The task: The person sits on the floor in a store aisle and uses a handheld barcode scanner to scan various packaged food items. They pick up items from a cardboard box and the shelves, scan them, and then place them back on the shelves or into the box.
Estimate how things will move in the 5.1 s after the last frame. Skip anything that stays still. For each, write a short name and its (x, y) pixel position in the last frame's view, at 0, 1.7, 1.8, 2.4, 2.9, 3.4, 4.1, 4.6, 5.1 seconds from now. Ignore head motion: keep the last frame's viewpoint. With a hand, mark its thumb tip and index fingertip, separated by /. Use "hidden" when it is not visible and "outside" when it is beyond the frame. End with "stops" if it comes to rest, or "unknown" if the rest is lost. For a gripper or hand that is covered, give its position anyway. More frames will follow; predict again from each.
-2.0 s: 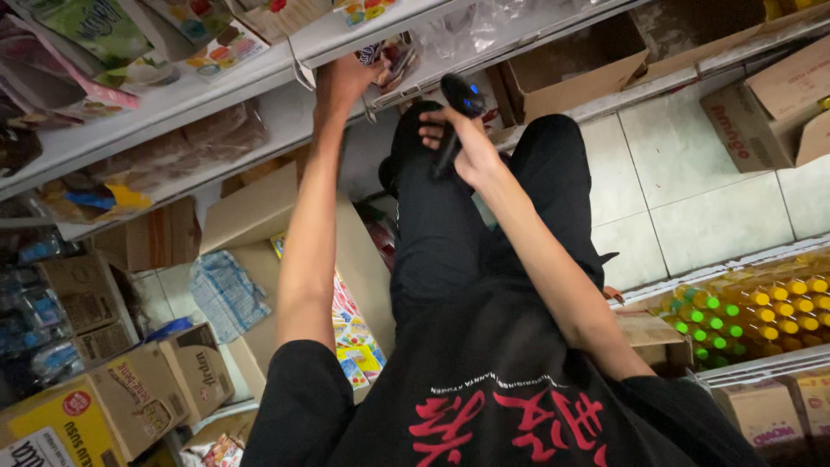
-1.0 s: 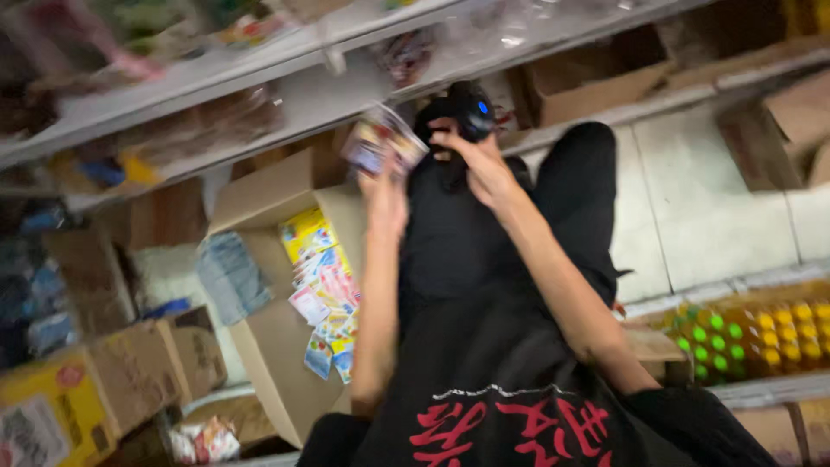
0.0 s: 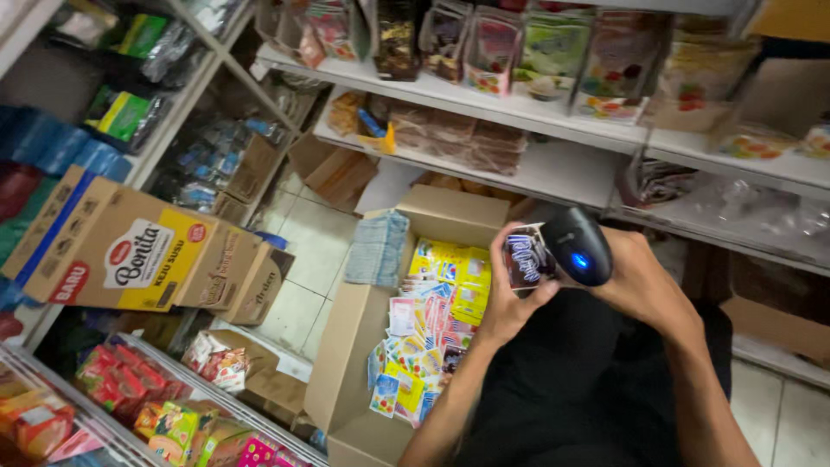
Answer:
black handheld barcode scanner: (577, 246) (669, 238) (699, 250) (820, 362) (824, 382) outside (777, 397) (796, 422) (819, 422)
Nutrijell display carton: hidden (365, 22) (444, 88) (675, 348) (718, 386) (718, 386) (703, 382) (711, 396) (707, 379)
small bunch of brown Nutrijell sachets: (532, 256) (576, 240) (613, 248) (750, 326) (746, 337) (736, 330) (715, 361) (728, 370) (716, 361)
thick stack of brown Nutrijell sachets: (659, 182) (659, 182) (659, 182) (659, 182) hidden hidden hidden hidden (652, 128)
left hand: (547, 288)/(511, 231) (382, 68)/(363, 55) (455, 138)/(437, 136) (712, 408)/(704, 393) (721, 365)/(701, 321) (714, 344)/(731, 299) (702, 362)/(722, 338) (712, 378)/(731, 335) (705, 138)/(687, 105)
right hand: (571, 281)/(580, 256) (636, 270)/(647, 248) (659, 281)/(672, 261) (748, 340)/(768, 350) (746, 360)/(769, 372) (798, 385)/(810, 375) (740, 410)/(760, 391) (728, 454)/(747, 403) (727, 440)/(760, 398)

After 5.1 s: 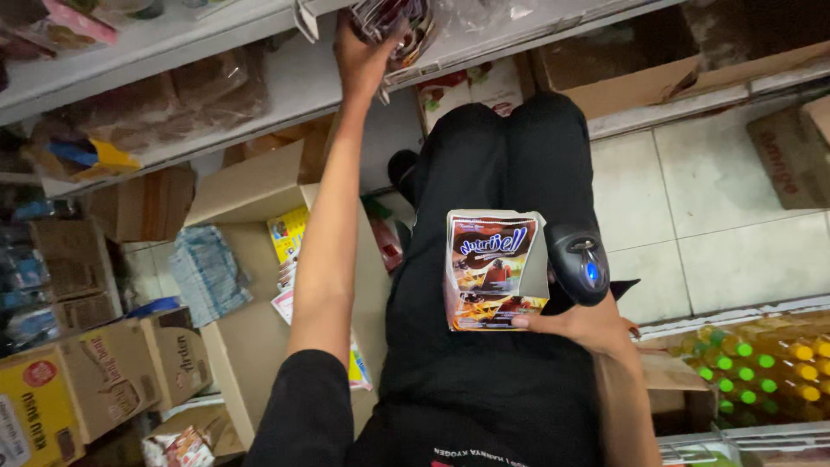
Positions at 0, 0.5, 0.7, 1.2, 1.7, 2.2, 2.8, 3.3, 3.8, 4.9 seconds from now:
black handheld barcode scanner: (578, 263) (593, 260) (593, 258) (667, 233) (712, 219) (714, 185) (700, 141) (669, 103) (652, 101) (598, 153)
Nutrijell display carton: (495, 272) (510, 267) (512, 262) (553, 229) (559, 201) (564, 175) (556, 140) (548, 102) (535, 101) (498, 162)
small bunch of brown Nutrijell sachets: (494, 253) (510, 248) (513, 243) (565, 200) (575, 159) (586, 133) (564, 101) (557, 69) (539, 76) (498, 127)
thick stack of brown Nutrijell sachets: (392, 23) (364, 34) (402, 77) (510, 112) hidden hidden hidden hidden hidden hidden
left hand: (402, 28)/outside (386, 48)/(364, 24) (411, 99)/(392, 71) (485, 152)/(516, 135) unknown
right hand: (521, 322)/(538, 265) (534, 314)/(549, 259) (532, 308)/(547, 256) (571, 288)/(608, 203) (579, 281)/(641, 155) (588, 255)/(635, 142) (580, 217)/(625, 109) (606, 75)/(579, 45) (582, 96)/(582, 43) (491, 171)/(498, 72)

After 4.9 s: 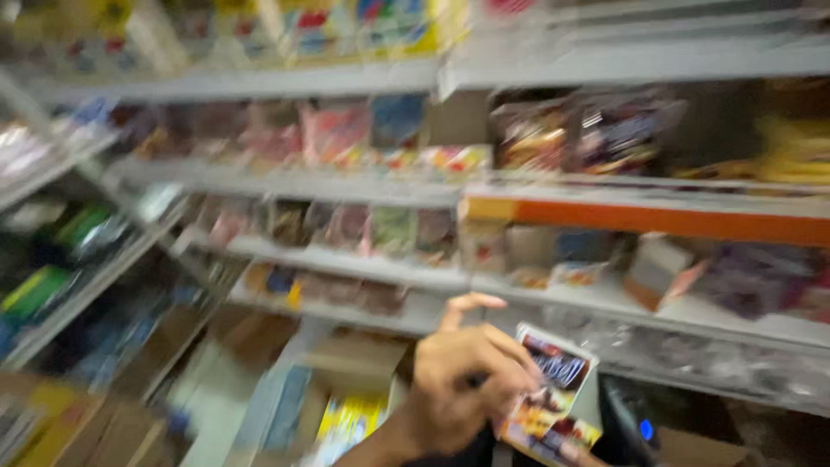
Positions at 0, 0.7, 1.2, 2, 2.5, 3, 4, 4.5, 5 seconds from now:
black handheld barcode scanner: (629, 423) (503, 440) outside outside outside outside outside outside outside
Nutrijell display carton: (550, 396) (457, 443) outside outside outside stops
small bunch of brown Nutrijell sachets: (555, 370) (439, 427) outside hidden hidden hidden hidden hidden hidden
left hand: (531, 387)/(518, 389) outside outside outside/(366, 464) outside/(371, 453) outside outside outside (401, 454)/(407, 431)
right hand: (543, 400)/(563, 334) outside/(475, 429) outside outside outside outside outside outside outside

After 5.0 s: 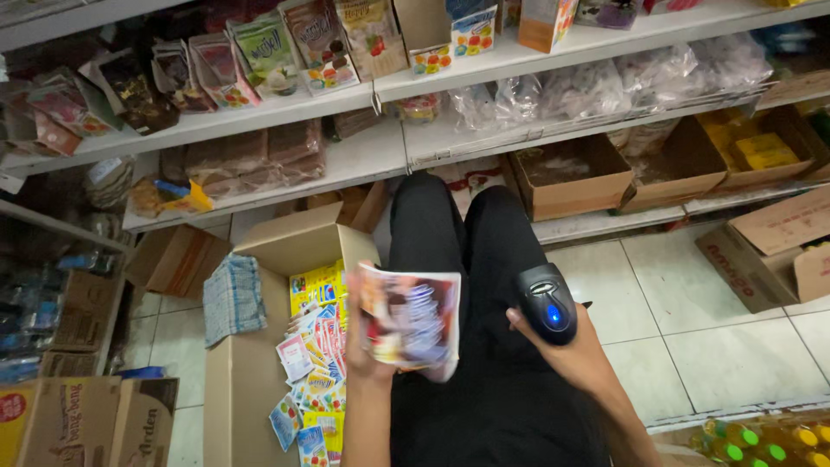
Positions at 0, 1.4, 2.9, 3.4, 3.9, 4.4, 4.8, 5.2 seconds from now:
black handheld barcode scanner: (546, 304) (564, 326) (544, 296) (533, 267) (502, 284) (437, 331) (456, 351) (366, 429)
Nutrijell display carton: (413, 324) (413, 324) (413, 324) (416, 346) (424, 359) (421, 366) (401, 361) (349, 394)
brown Nutrijell sachet: (410, 319) (504, 359) (471, 320) (476, 278) (455, 315) (419, 346) hidden hidden
left hand: (372, 299)/(371, 280) (492, 343)/(478, 311) (431, 311)/(427, 287) (426, 345)/(378, 296) (443, 392)/(385, 301) (444, 394)/(394, 308) (354, 360)/(336, 330) (365, 407)/(353, 400)
right hand: (511, 317)/(519, 320) (517, 350)/(518, 331) (497, 327)/(508, 306) (503, 275)/(510, 272) (472, 312)/(482, 296) (454, 356)/(447, 328) (436, 386)/(441, 376) outside/(370, 464)

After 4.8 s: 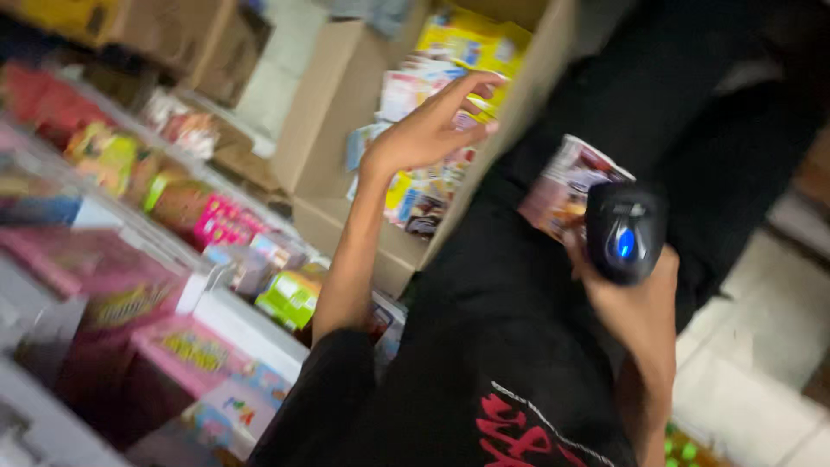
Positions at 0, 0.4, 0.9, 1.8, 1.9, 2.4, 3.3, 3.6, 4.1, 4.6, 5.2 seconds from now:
black handheld barcode scanner: (625, 231) (453, 206) (437, 223) (521, 239) (557, 235) (626, 251) (691, 265) (667, 274) (629, 329) (564, 271) (635, 273)
Nutrijell display carton: (573, 189) (511, 173) (511, 173) (511, 173) (511, 173) (511, 173) (590, 201) (626, 223) (656, 247) stops
brown Nutrijell sachet: (427, 215) (408, 208) (394, 202) (394, 81) (389, 74) (501, 217) (667, 270) (631, 286) (585, 294) (624, 178) (592, 205)
left hand: (482, 135)/(488, 89) (412, 174)/(406, 160) (405, 192)/(419, 171) (432, 63)/(426, 34) (439, 49)/(432, 21) (515, 172)/(536, 155) (574, 238)/(601, 200) (584, 261)/(617, 204) (566, 278)/(597, 245) (555, 173)/(570, 112) (549, 212)/(562, 152)
right hand: (568, 239)/(577, 235) (421, 242)/(431, 233) (411, 253)/(419, 242) (467, 261)/(483, 257) (486, 250)/(507, 243) (546, 234)/(574, 236) (654, 293)/(678, 270) (642, 296)/(674, 270) (609, 336)/(643, 298) (521, 274)/(525, 272) (574, 254)/(606, 252)

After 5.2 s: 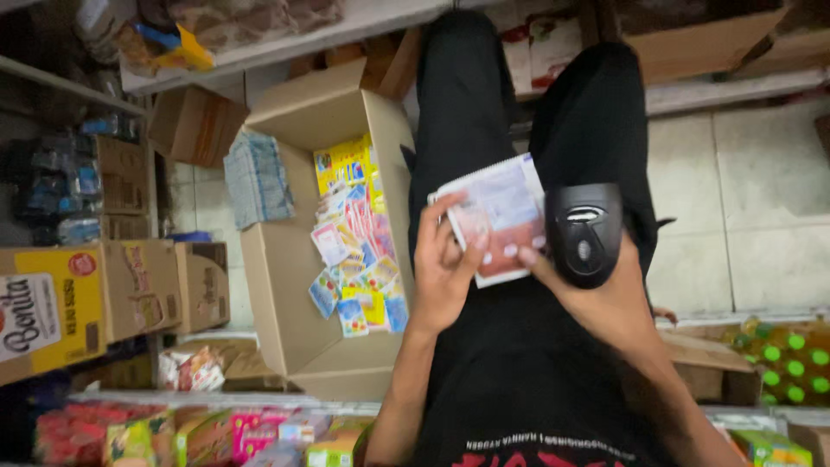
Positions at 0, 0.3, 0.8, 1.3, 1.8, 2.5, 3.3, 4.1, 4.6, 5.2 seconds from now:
black handheld barcode scanner: (584, 235) (578, 184) (498, 235) (508, 245) (509, 240) (497, 257) (502, 264) (512, 268) (511, 259) (511, 251)
Nutrijell display carton: (488, 250) (488, 250) (488, 250) (474, 249) (477, 249) (443, 272) (412, 290) (367, 305) (368, 296) (367, 295)
brown Nutrijell sachet: (494, 219) (496, 186) (490, 172) (478, 210) (481, 206) (468, 222) (467, 226) (452, 233) (454, 224) (451, 218)
left hand: (485, 240)/(461, 192) (493, 258)/(493, 210) (477, 176)/(479, 153) (466, 213)/(469, 188) (479, 225)/(498, 208) (371, 254)/(356, 243) (380, 256)/(375, 248) (392, 214)/(372, 188) (415, 233)/(382, 209) (397, 239)/(362, 214)
right hand: (527, 256)/(551, 235) (524, 215)/(539, 190) (486, 261)/(489, 220) (484, 269)/(498, 239) (489, 264)/(497, 225) (494, 270)/(490, 226) (503, 274)/(490, 226) (477, 278)/(477, 235) (475, 267)/(479, 230) (474, 261)/(478, 223)

